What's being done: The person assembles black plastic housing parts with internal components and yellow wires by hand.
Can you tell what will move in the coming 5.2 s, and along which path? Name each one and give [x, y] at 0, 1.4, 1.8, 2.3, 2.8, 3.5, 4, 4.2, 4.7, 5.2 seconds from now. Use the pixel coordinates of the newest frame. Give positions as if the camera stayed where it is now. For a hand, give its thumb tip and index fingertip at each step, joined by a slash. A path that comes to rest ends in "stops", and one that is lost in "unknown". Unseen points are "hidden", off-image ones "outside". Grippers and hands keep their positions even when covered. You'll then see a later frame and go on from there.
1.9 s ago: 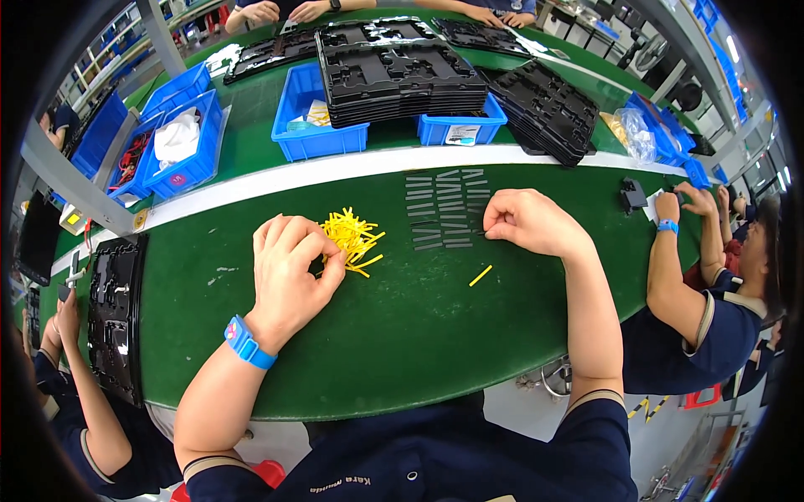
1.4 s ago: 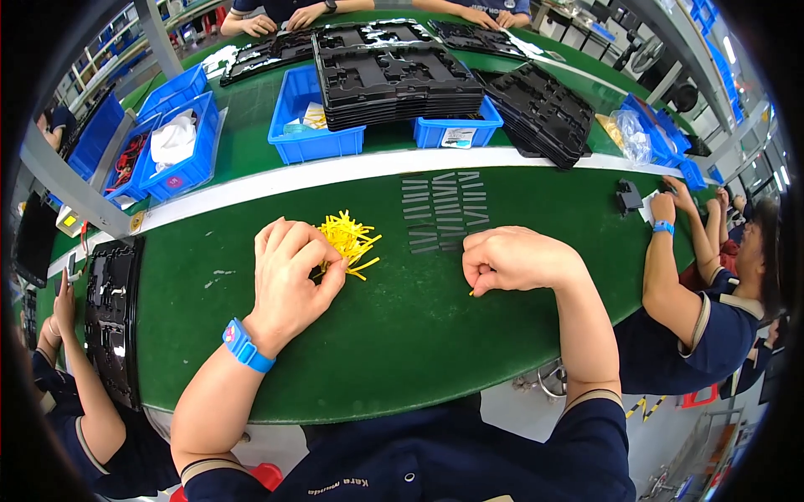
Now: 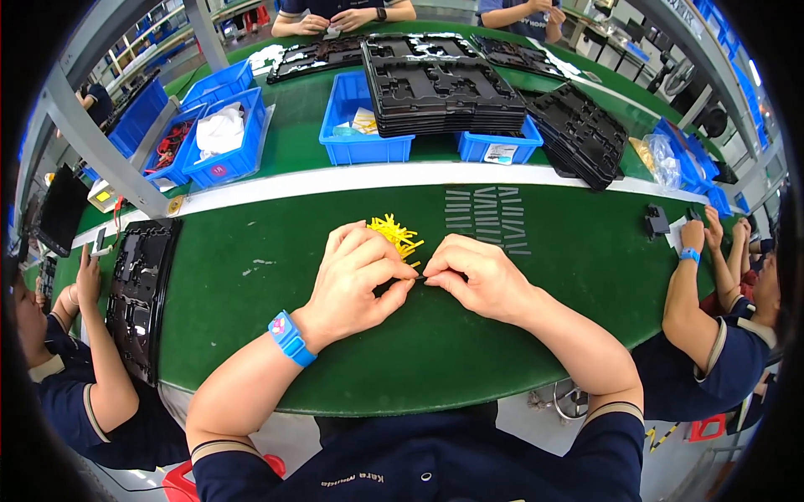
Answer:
bunch of yellow strips: [393, 236] [388, 243] [402, 240] [365, 190] [357, 124] stops
left hand: [403, 280]/[405, 275] [388, 261]/[377, 213] [407, 246]/[397, 232] [378, 176]/[362, 191] [357, 79]/[348, 85] [341, 88]/[342, 88] [406, 256]/[405, 236] [406, 259]/[398, 249] [352, 91]/[347, 79] [354, 94]/[357, 85]
right hand: [431, 280]/[435, 273] [450, 260]/[455, 256] [454, 266]/[458, 261] [455, 267]/[458, 262] [451, 285]/[452, 277] [453, 280]/[457, 273] [470, 258]/[472, 250] [480, 247]/[484, 239] [501, 227]/[506, 220] [701, 422]/[708, 404]

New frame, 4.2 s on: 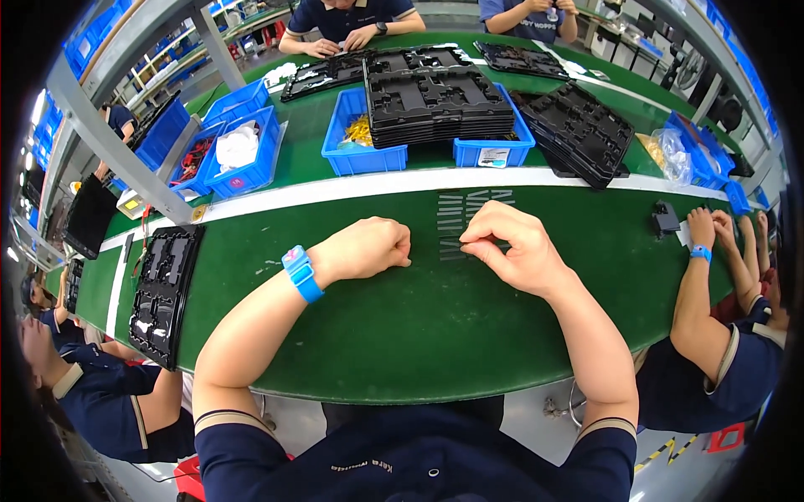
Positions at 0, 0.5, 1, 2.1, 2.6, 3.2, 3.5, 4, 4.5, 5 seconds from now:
stack of black L-shaped plates: [665, 218] [665, 218] [665, 218] [665, 218] [662, 219] [573, 265] [468, 328] [407, 328] [424, 334] [412, 335]
left hand: [404, 261]/[397, 252] [355, 107]/[351, 95] [356, 109]/[359, 100] [349, 107]/[347, 107] [324, 128]/[335, 126] [432, 352]/[451, 308] [439, 385]/[457, 318] [373, 356]/[390, 297] [381, 369]/[405, 323] [369, 289]/[388, 256]
right hand: [466, 248]/[468, 240] [487, 228]/[489, 221] [672, 436]/[685, 416] [606, 346]/[608, 351] [672, 210]/[672, 216] [598, 242]/[602, 245] [501, 292]/[510, 292] [453, 295]/[462, 292] [432, 215]/[439, 210] [434, 228]/[426, 219]

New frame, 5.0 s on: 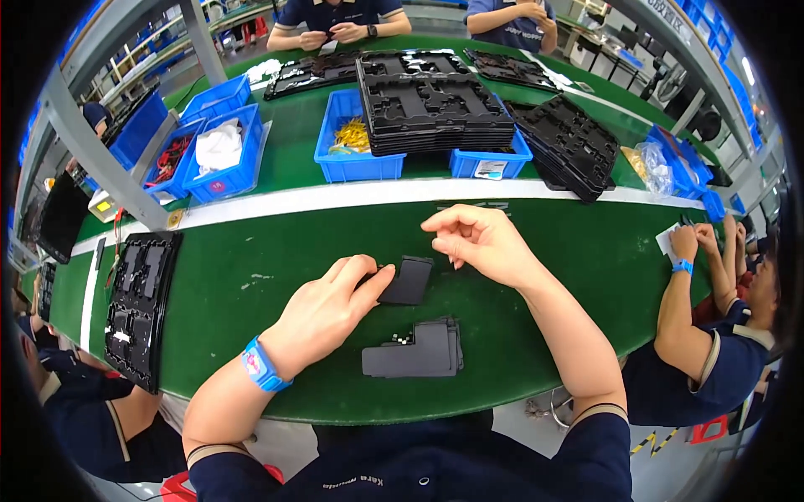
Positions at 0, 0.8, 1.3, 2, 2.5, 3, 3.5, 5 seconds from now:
black L-shaped plate: [403, 284] [407, 299] [408, 300] [387, 266] [361, 265] [304, 277] stops
black L-shaped plate: hidden hidden hidden hidden hidden [421, 350] [402, 304] [394, 278]
thin black adhesive strip: [435, 233] [416, 270] [416, 272] [392, 236] [365, 237] [313, 249] stops
thin black adhesive strip: hidden hidden hidden hidden hidden [447, 277] [430, 245] [401, 246]
left hand: [366, 305]/[388, 272] [376, 317]/[399, 286] [376, 318]/[399, 287] [364, 294]/[371, 258] [334, 295]/[342, 262] [384, 392]/[414, 333] [362, 337]/[380, 292] [358, 304]/[375, 270]
right hand: [435, 242]/[426, 232] [424, 273]/[424, 267] [420, 272]/[425, 277] [422, 259]/[406, 235] [444, 250]/[440, 229] [453, 278]/[461, 270] [433, 257]/[432, 245] [413, 262]/[404, 245]

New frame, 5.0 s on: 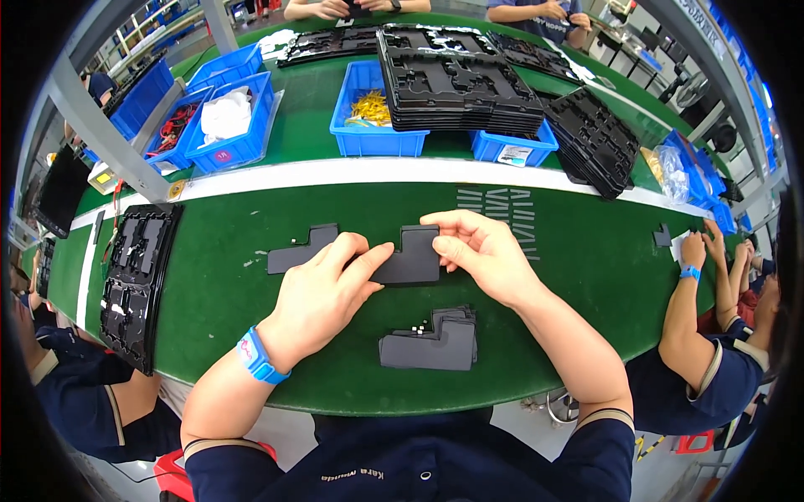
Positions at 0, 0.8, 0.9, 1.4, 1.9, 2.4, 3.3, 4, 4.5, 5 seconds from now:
black L-shaped plate: [411, 261] [384, 237] [341, 231] [315, 243] stops
black L-shaped plate: hidden hidden hidden [438, 349] [435, 343] [402, 278] [409, 280] [411, 280] [386, 248] [384, 248]
thin black adhesive strip: [420, 227] [384, 204] [343, 202] [326, 217] stops
thin black adhesive strip: hidden hidden hidden hidden [461, 237] [438, 241] [415, 252] [416, 255] [395, 216] [389, 215]
left hand: [368, 287]/[389, 251] [340, 269]/[351, 230] [309, 261]/[315, 224] [410, 374]/[406, 327] [398, 374]/[400, 331] [370, 306]/[382, 258] [368, 304]/[394, 268] [370, 300]/[392, 267] [354, 277]/[363, 237] [351, 277]/[361, 238]
right hand: [430, 245]/[421, 227] [443, 265]/[435, 202] [478, 256]/[471, 231] [503, 267]/[507, 264] [474, 251]/[463, 234] [445, 248]/[435, 234] [422, 255]/[418, 248] [415, 252]/[421, 258] [427, 251]/[409, 215] [415, 269]/[401, 216]

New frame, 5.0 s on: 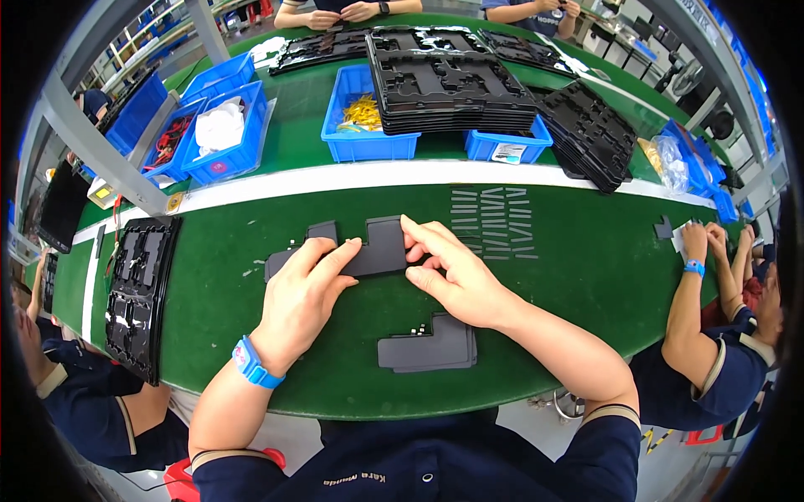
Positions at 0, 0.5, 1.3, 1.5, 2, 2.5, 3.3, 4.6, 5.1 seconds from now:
black L-shaped plate: [378, 252] [321, 241] [310, 249] stops
black L-shaped plate: hidden [429, 345] [403, 285] [408, 290] [412, 292] [411, 292] [392, 265] [284, 249] [284, 249]
black L-shaped plate: hidden hidden hidden hidden hidden hidden hidden [441, 345] [431, 331]
thin black adhesive strip: [383, 220] [325, 218] stops
thin black adhesive strip: hidden [492, 256] [445, 238] [416, 255] [409, 263] [410, 264] [395, 234] [289, 219] [289, 219]
thin black adhesive strip: hidden hidden hidden hidden hidden hidden hidden [458, 265] [449, 240]
left hand: [348, 283]/[356, 243] [301, 267]/[302, 232] [368, 314]/[388, 273] [371, 314]/[392, 277] [375, 310]/[393, 281] [369, 309]/[393, 282] [361, 297]/[373, 258] [402, 375]/[431, 333] [385, 347]/[409, 311]
right hand: [411, 272]/[395, 220] [495, 249]/[499, 242] [447, 243]/[441, 234] [426, 254]/[420, 254] [420, 262]/[416, 258] [421, 263]/[417, 258] [418, 256]/[406, 238] [464, 263]/[470, 254] [454, 242]/[449, 232]

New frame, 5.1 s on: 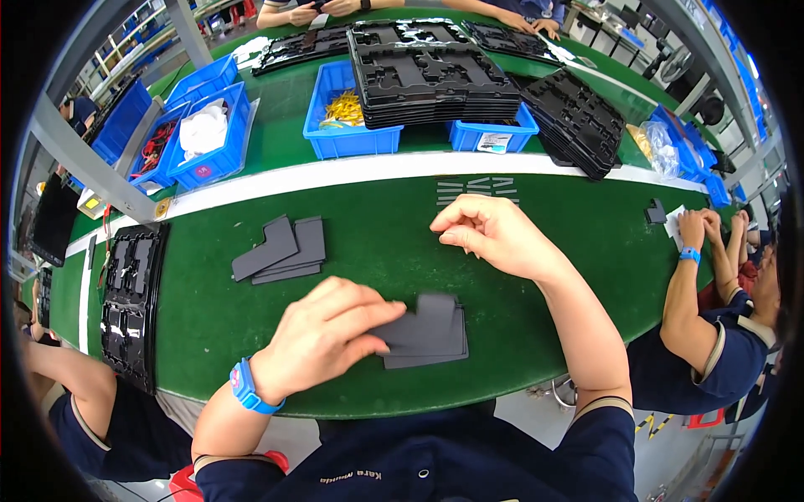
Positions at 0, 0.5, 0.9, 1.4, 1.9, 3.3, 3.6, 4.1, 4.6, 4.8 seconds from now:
black L-shaped plate: [422, 326] [394, 285] [393, 285] [394, 285] [370, 256] [294, 246] [290, 247] [213, 238] stops
fanned pile of black L-shaped plates: hidden hidden hidden hidden hidden [296, 253] [292, 252] [219, 243] stops
thin black adhesive strip: [437, 233] [399, 253] [399, 252] [400, 255] [376, 221] [301, 215] [293, 214] hidden hidden hidden
left hand: [377, 345]/[398, 307] [355, 306]/[372, 272] [356, 308]/[375, 275] [357, 305]/[375, 272] [341, 289]/[347, 250] [277, 277]/[269, 239] [276, 282]/[262, 234] [219, 272]/[194, 237] [396, 372]/[429, 321] [397, 385]/[432, 340]
right hand: [442, 235]/[437, 225] [410, 253]/[404, 248] [408, 252]/[406, 251] [402, 252]/[409, 258] [409, 253]/[393, 220] [459, 225]/[449, 190] [469, 211]/[462, 180] [457, 244]/[465, 235] [453, 228]/[464, 222] [453, 221]/[466, 216]

